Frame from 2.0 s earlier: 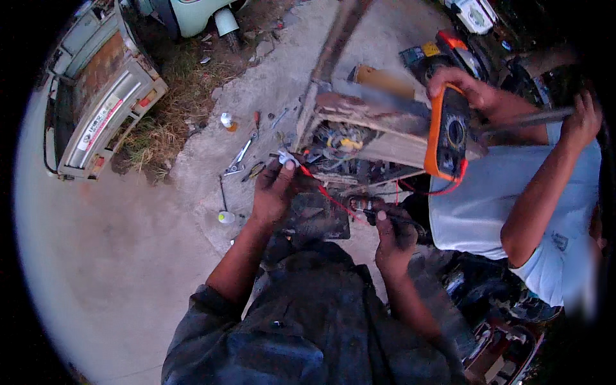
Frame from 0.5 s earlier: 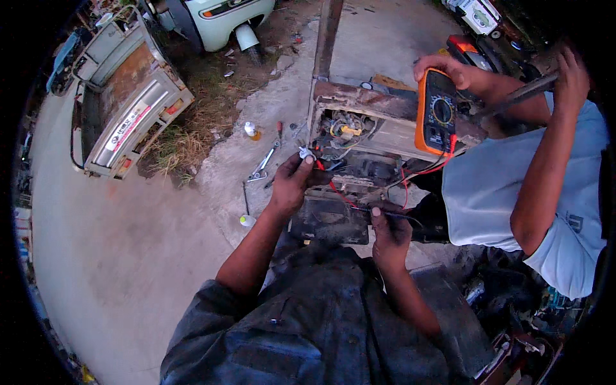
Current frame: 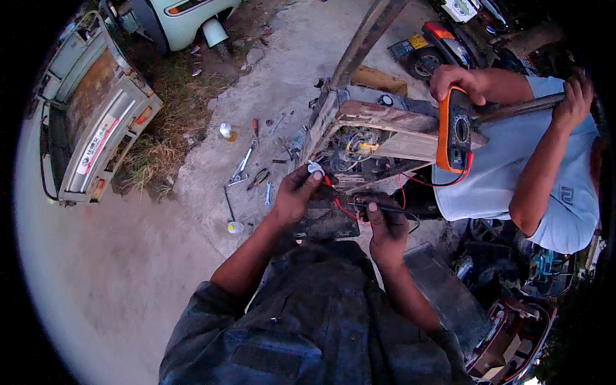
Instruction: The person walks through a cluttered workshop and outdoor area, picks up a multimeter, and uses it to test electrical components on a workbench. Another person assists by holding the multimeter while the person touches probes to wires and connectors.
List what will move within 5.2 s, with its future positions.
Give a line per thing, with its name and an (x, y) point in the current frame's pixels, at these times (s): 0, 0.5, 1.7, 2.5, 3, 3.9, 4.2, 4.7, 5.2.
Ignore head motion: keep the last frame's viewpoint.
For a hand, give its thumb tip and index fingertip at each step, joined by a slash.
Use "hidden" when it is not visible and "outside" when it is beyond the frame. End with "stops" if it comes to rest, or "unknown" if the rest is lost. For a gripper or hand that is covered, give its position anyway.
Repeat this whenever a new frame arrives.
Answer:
small white wire connector: (315, 168) (335, 179) (329, 182) (323, 181) (311, 166) (310, 160) (309, 159) (313, 158) (315, 158)
red multimeter probe: (327, 181) (342, 194) hidden hidden (327, 175) (336, 179) (336, 178) stops
black multimeter probe: (387, 208) (378, 193) (363, 198) (357, 197) (367, 200) (362, 202) (360, 202) (359, 200) (357, 196)
left hand: (319, 172)/(323, 172) (334, 189)/(338, 170) (325, 191)/(330, 171) (320, 187)/(326, 168) (318, 174)/(325, 168) (297, 154)/(323, 158) (298, 151)/(323, 157) (302, 150)/(325, 158) (307, 150)/(328, 159)
right hand: (371, 206)/(370, 203) (363, 195)/(363, 187) (350, 199)/(351, 190) (343, 195)/(347, 184) (357, 191)/(359, 178) (347, 198)/(351, 185) (346, 196)/(350, 184) stops

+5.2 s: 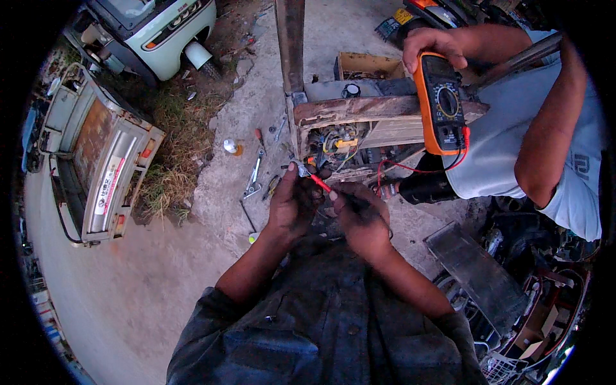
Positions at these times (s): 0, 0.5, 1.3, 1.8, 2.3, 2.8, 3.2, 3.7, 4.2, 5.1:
small white wire connector: (301, 169) (303, 166) (328, 185) stops
left hand: (290, 163)/(316, 167) (305, 167)/(323, 172) (327, 195)/(325, 173) (328, 196)/(327, 175) (322, 198)/(324, 175) (320, 197)/(322, 173) (325, 199)/(323, 176) (327, 199)/(325, 176) (328, 198)/(326, 176) (321, 199)/(323, 176)
right hand: (336, 201)/(336, 189) (346, 199)/(347, 184) (348, 198)/(344, 187) (345, 197)/(345, 189) (340, 199)/(339, 193) (339, 194)/(341, 190) (341, 203)/(343, 193) stops

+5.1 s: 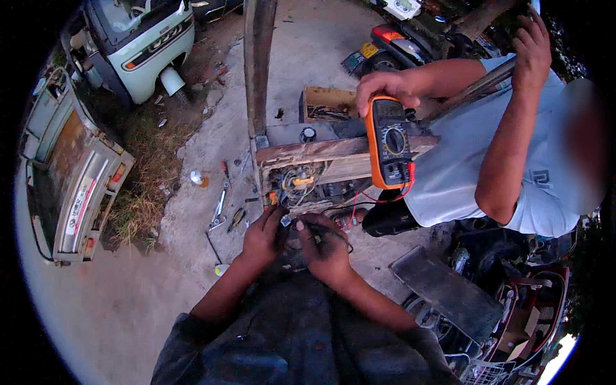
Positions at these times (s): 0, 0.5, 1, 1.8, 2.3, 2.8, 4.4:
small white wire connector: (286, 220) (288, 219) (285, 221) (284, 221) (264, 200) (269, 205) (268, 210)
red multimeter probe: hidden hidden hidden hidden (286, 227) (324, 255) (351, 259)
black multimeter probe: (313, 227) (319, 224) (312, 228) (312, 228) (308, 241) hidden hidden
left hand: (282, 229)/(283, 208) (283, 230)/(283, 208) (284, 230)/(283, 210) (281, 228)/(281, 209) (268, 205)/(279, 207) (258, 201)/(279, 202) (298, 251)/(293, 241)
right hand: (302, 229)/(301, 223) (306, 226)/(304, 218) (299, 229)/(299, 223) (300, 229)/(301, 221) (296, 242)/(293, 232) (328, 261)/(324, 259) (363, 266)/(353, 260)

